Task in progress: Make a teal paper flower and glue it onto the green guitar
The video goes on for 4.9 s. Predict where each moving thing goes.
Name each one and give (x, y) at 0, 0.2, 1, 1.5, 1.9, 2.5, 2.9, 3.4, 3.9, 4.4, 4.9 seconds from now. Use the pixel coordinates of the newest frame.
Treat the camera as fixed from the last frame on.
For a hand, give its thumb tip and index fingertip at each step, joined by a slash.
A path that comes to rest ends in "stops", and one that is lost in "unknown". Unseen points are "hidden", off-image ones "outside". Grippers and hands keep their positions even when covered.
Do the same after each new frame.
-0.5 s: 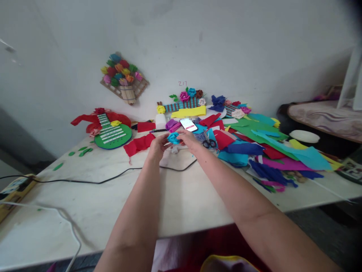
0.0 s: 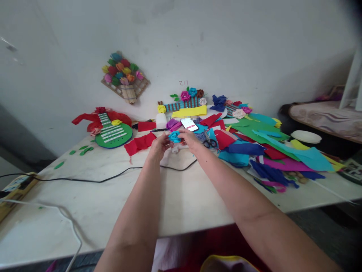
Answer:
teal paper flower: (175, 137) (177, 134) (174, 135) (174, 135) (174, 135) (174, 135) (175, 135) (167, 138) (159, 135) (131, 140) (133, 141)
left hand: (166, 133)/(169, 136) (171, 136)/(172, 140) (172, 138)/(170, 140) (172, 139)/(170, 140) (172, 140)/(170, 140) (167, 137)/(168, 137) (166, 135)/(167, 135) (165, 137)/(162, 134) (132, 135)/(132, 137) (108, 142)/(108, 140) (120, 140)/(117, 142)
right hand: (178, 136)/(176, 133) (180, 134)/(179, 130) (177, 136)/(178, 130) (177, 136)/(177, 130) (176, 136)/(177, 130) (177, 135)/(177, 130) (178, 135)/(176, 131) (169, 137)/(166, 134) (161, 135)/(159, 130) (134, 140)/(133, 135) (135, 142)/(135, 137)

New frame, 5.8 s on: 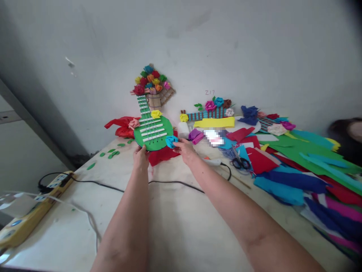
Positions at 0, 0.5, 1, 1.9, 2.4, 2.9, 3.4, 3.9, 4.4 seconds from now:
teal paper flower: (171, 141) (192, 138) (197, 136) (198, 139) (198, 140) (198, 140) (199, 139) (170, 141) (168, 138)
green paper guitar: (152, 128) (172, 137) (178, 140) (180, 142) (180, 142) (181, 142) (180, 142) (185, 149) (185, 148)
left hand: (147, 144)/(145, 145) (158, 150)/(156, 148) (160, 151)/(159, 148) (164, 148)/(166, 144) (170, 154)/(169, 148) (170, 155)/(170, 149) (172, 155)/(171, 149) (175, 158)/(175, 153) (175, 158)/(176, 152)
right hand: (173, 143)/(174, 139) (194, 140)/(194, 137) (201, 138)/(201, 136) (200, 140)/(201, 138) (200, 141)/(201, 139) (201, 142)/(201, 136) (201, 141)/(202, 136) (172, 141)/(173, 136) (171, 138)/(172, 135)

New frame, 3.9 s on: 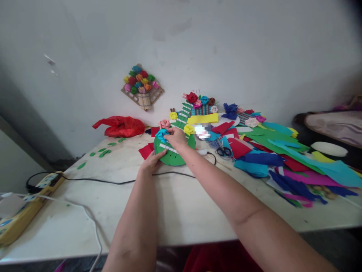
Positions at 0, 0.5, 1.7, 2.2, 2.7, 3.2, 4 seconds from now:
teal paper flower: (162, 136) (159, 134) (186, 136) (186, 135) (191, 140) (193, 142) (195, 142)
green paper guitar: (176, 142) (177, 141) (170, 138) (168, 137) (158, 132) stops
left hand: (167, 152)/(167, 147) (168, 151)/(168, 147) (162, 149)/(161, 144) (160, 148)/(158, 143) (154, 146)/(151, 141) stops
right hand: (164, 136)/(165, 132) (163, 134)/(163, 131) (187, 136)/(188, 132) (189, 135)/(189, 132) (194, 140)/(195, 138) (196, 143)/(197, 139) (193, 154)/(193, 149)

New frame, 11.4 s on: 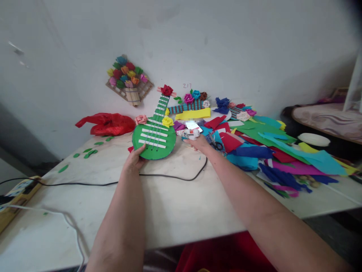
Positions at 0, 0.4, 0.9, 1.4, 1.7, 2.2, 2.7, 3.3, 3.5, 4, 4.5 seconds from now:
green paper guitar: (155, 132) (155, 132) (155, 132) (156, 133) (156, 133) (144, 127) (140, 125) (147, 127) (150, 128) stops
white hot glue gun: (189, 134) (189, 134) (190, 134) (189, 133) (190, 132) (188, 135) (175, 148) (181, 149) stops
left hand: (147, 146)/(144, 140) (147, 145)/(144, 139) (147, 145)/(144, 140) (148, 145)/(145, 140) (147, 145)/(144, 140) (140, 142)/(137, 137) (136, 141)/(133, 135) (141, 142)/(140, 137) (143, 143)/(141, 138) stops
right hand: (184, 141)/(188, 140) (185, 140)/(187, 139) (184, 140)/(188, 140) (184, 139)/(187, 138) (184, 139)/(188, 138) (183, 142)/(188, 141) (177, 152)/(175, 145) (189, 137)/(189, 139) (191, 136)/(193, 136) (186, 138)/(185, 132) (191, 137)/(188, 133)

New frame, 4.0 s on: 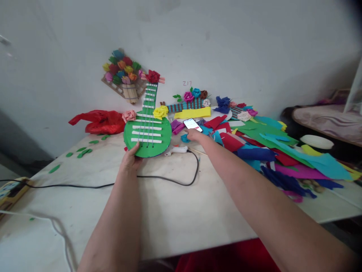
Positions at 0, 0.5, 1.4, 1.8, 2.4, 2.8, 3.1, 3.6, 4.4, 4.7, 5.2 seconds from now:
teal paper flower: (185, 138) (188, 135) (188, 128) (192, 128) (185, 128) (179, 129) stops
green paper guitar: (148, 127) (149, 127) (156, 130) stops
left hand: (141, 143)/(137, 137) (141, 143)/(139, 137) (146, 144)/(143, 138) (146, 144)/(143, 138) stops
right hand: (185, 138)/(184, 132) (190, 137)/(187, 132) (188, 130)/(185, 126) (191, 128)/(188, 128) (187, 129)/(186, 124) (182, 131)/(181, 125) stops

